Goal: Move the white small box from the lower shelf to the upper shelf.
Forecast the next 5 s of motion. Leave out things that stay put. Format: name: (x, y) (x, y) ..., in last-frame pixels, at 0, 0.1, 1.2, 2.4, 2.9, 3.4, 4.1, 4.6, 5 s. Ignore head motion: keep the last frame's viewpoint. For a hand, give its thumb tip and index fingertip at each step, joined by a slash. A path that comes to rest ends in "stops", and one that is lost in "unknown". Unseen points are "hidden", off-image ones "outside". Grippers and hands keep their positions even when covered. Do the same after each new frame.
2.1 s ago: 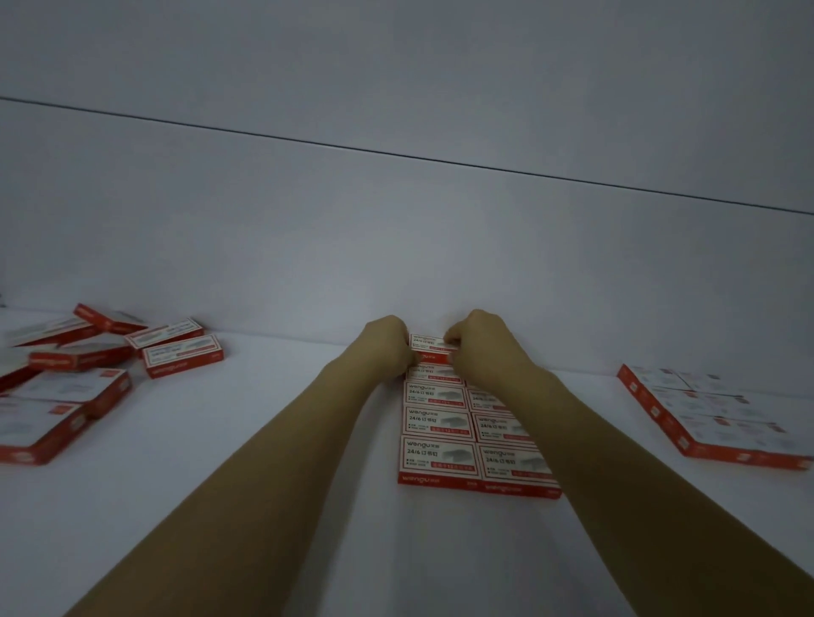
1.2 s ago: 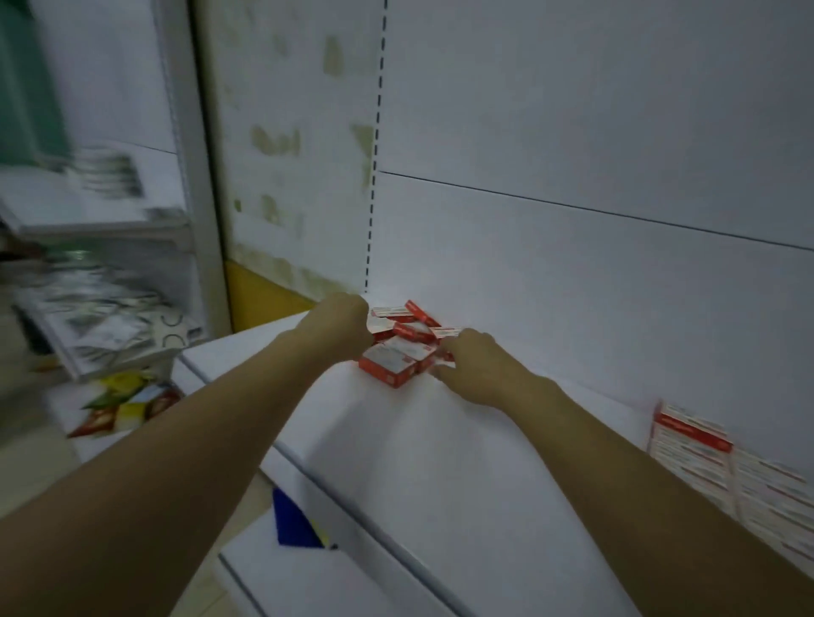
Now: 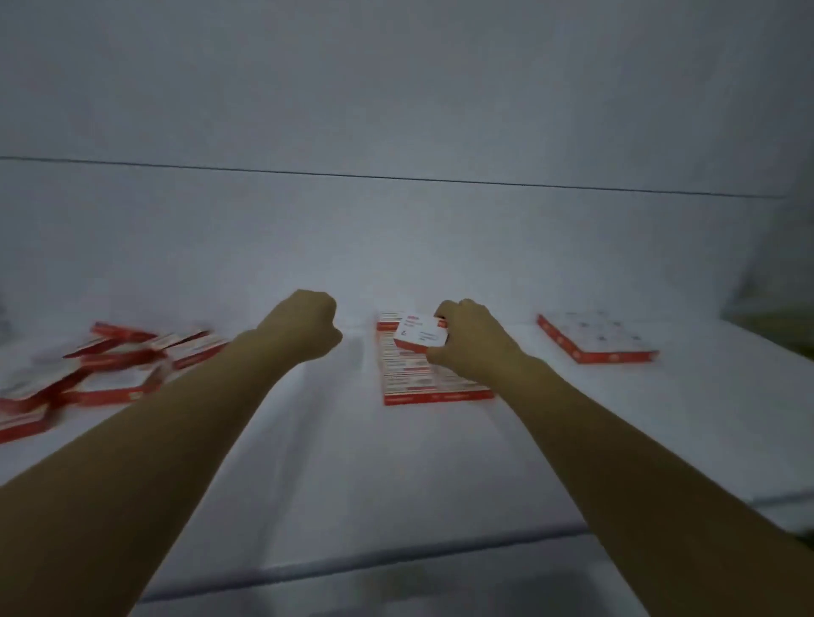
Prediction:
white small box with orange sides: (421, 332) (500, 346) outside (669, 330) (608, 306) (615, 297) (623, 306) (631, 311) (630, 304)
left hand: (334, 327)/(324, 323) (401, 328)/(392, 321) outside (627, 345)/(601, 320) (589, 326)/(590, 286) (606, 310)/(591, 278) (613, 296)/(600, 316) (601, 335)/(595, 303) (618, 322)/(599, 289)
right hand: (424, 352)/(435, 318) (501, 367)/(513, 331) outside (683, 343)/(668, 316) (620, 317)/(611, 288) (623, 309)/(614, 279) (626, 291)/(607, 313) (625, 332)/(637, 291) (627, 319)/(627, 293)

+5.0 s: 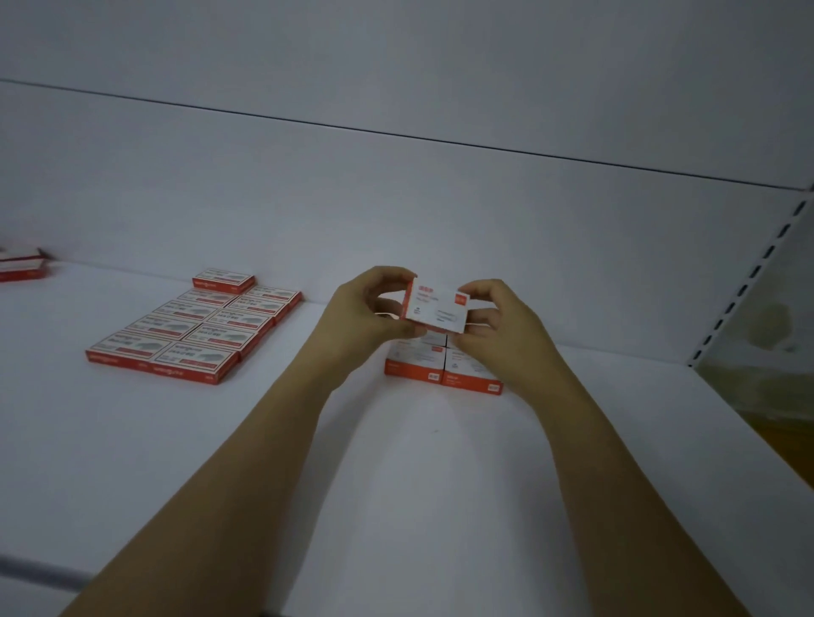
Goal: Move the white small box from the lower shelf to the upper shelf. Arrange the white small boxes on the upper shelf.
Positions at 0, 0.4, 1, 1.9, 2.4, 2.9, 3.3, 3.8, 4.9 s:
white small box with orange sides: (435, 305) (440, 311) (423, 332) (415, 382) (401, 383) (411, 387) stops
left hand: (426, 329)/(418, 280) (441, 332)/(438, 283) (391, 359)/(402, 305) (402, 394)/(384, 388) (313, 384)/(306, 362) outside outside outside outside
right hand: (445, 328)/(458, 292) (449, 333)/(459, 298) (445, 361)/(449, 318) (426, 392)/(437, 367) (406, 388)/(412, 347) (16, 368)/(41, 341) outside outside outside

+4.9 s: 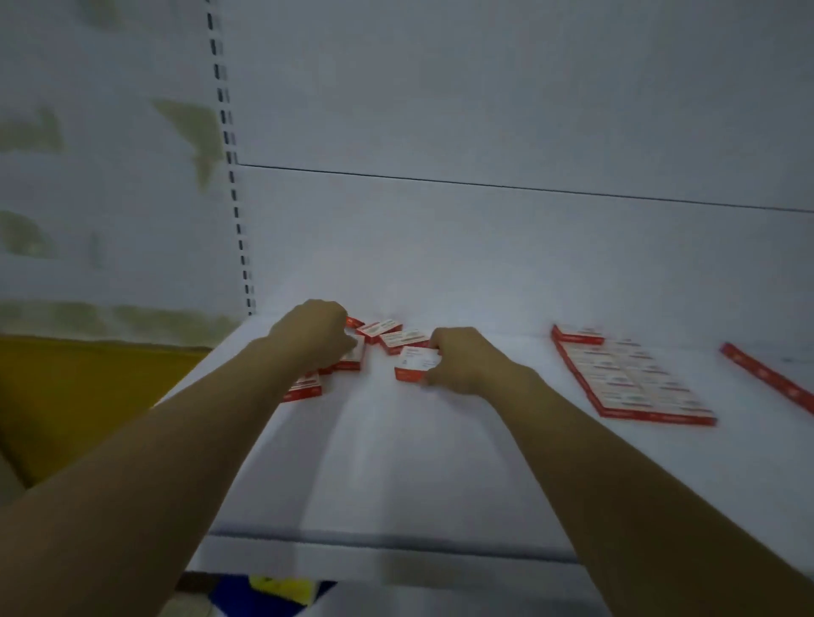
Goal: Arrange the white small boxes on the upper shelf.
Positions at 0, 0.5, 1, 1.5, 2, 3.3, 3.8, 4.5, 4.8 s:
white small box with orange sides: (417, 364) outside hidden hidden outside outside outside outside outside
left hand: (352, 335)/(339, 332) (661, 398)/(634, 380) outside outside outside outside outside outside outside
right hand: (415, 380)/(427, 353) outside unknown

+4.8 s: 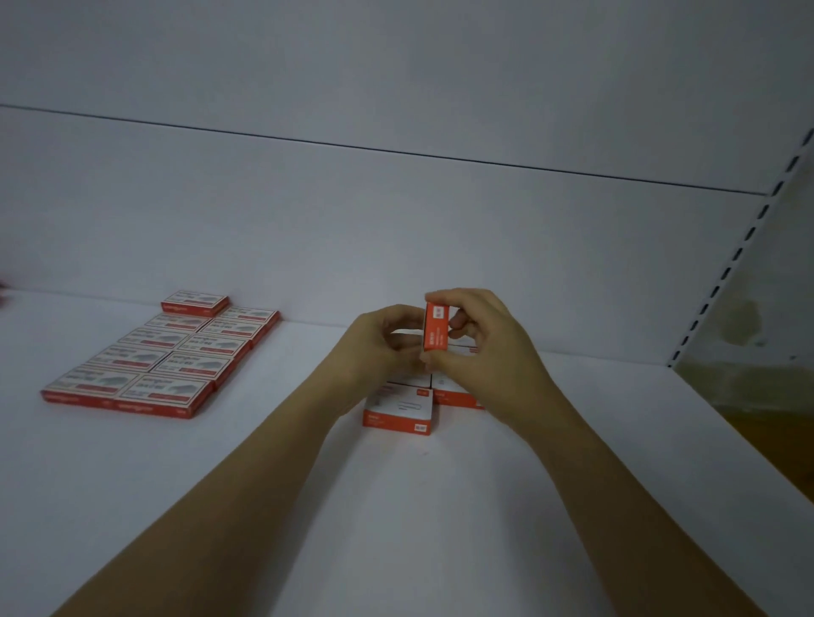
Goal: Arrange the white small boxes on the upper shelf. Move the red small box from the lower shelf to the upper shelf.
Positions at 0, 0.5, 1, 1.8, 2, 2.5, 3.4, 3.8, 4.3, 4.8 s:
white small box with orange sides: (436, 327) (452, 329) (444, 310) (458, 355) (473, 404) (461, 415) stops
left hand: (437, 359)/(441, 320) (444, 343)/(433, 301) (414, 326)/(415, 281) (441, 372)/(436, 319) (425, 394)/(402, 331) (389, 421)/(369, 416) outside outside outside outside
right hand: (423, 349)/(423, 296) (459, 343)/(468, 301) (456, 329)/(473, 292) (472, 387)/(470, 349) (493, 435)/(488, 395) (473, 443)/(489, 410) (26, 452)/(68, 407) outside outside outside

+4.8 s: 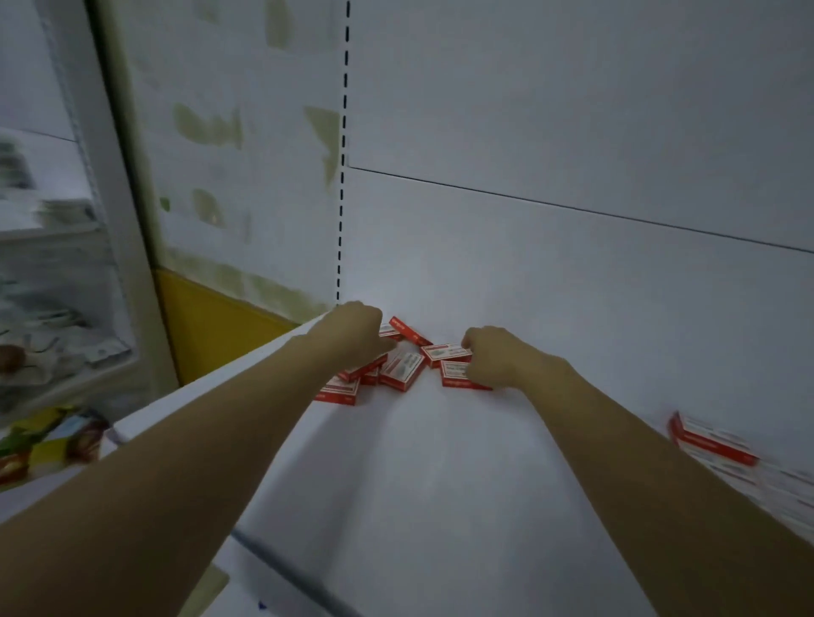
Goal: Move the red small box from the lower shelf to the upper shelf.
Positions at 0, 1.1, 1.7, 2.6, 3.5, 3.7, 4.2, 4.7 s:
red small staple box: (464, 374) (712, 469) (813, 479) outside outside outside outside outside
left hand: (397, 337)/(372, 327) (680, 467)/(672, 425) (795, 462)/(763, 425) (768, 449)/(743, 428) (813, 485)/outside outside/(813, 432) (771, 441)/(769, 396) (722, 444)/(704, 411)
right hand: (465, 362)/(464, 343) (716, 494)/(716, 450) outside outside/(812, 422) (785, 483)/(803, 450) (799, 472)/outside outside outside

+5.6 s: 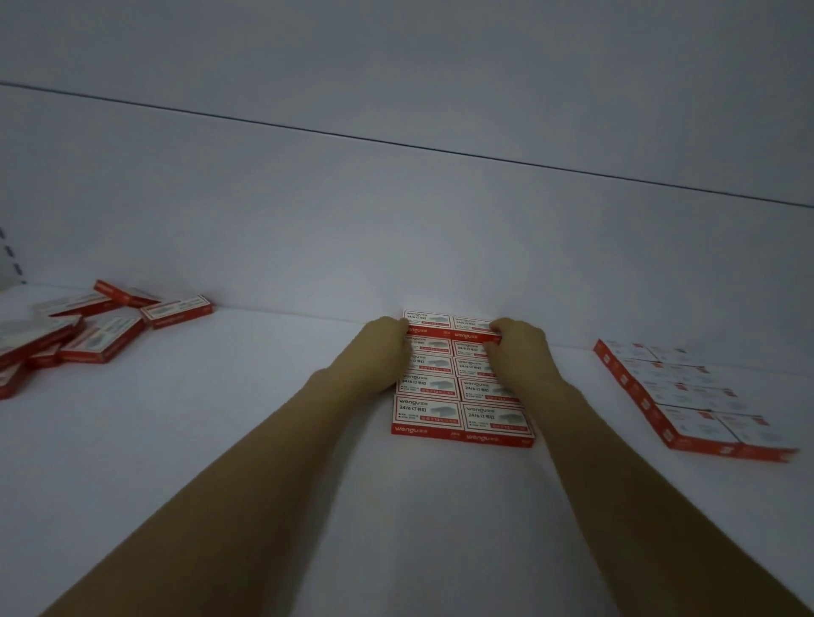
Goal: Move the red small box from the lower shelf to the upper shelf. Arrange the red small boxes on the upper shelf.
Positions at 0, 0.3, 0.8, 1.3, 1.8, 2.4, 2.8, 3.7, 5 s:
red small staple box: (476, 329) (465, 332) (444, 338) (444, 338) (444, 338) hidden hidden hidden hidden
red small staple box: (34, 338) (34, 338) (34, 338) (38, 338) (200, 319) (459, 350) (456, 331) (445, 315) (443, 315)
left hand: (410, 333)/(413, 338) (343, 325)/(338, 334) outside outside (38, 326)/(46, 314) (431, 351)/(445, 321) (438, 334)/(444, 291) (431, 304)/(442, 275) (414, 318)/(423, 279)
right hand: (491, 336)/(488, 334) (452, 322)/(453, 309) (156, 339)/(137, 322) (30, 353)/outside (195, 329)/(177, 298) (447, 370)/(459, 339) (469, 291)/(454, 330) (426, 333)/(440, 325) (450, 322)/(449, 291)

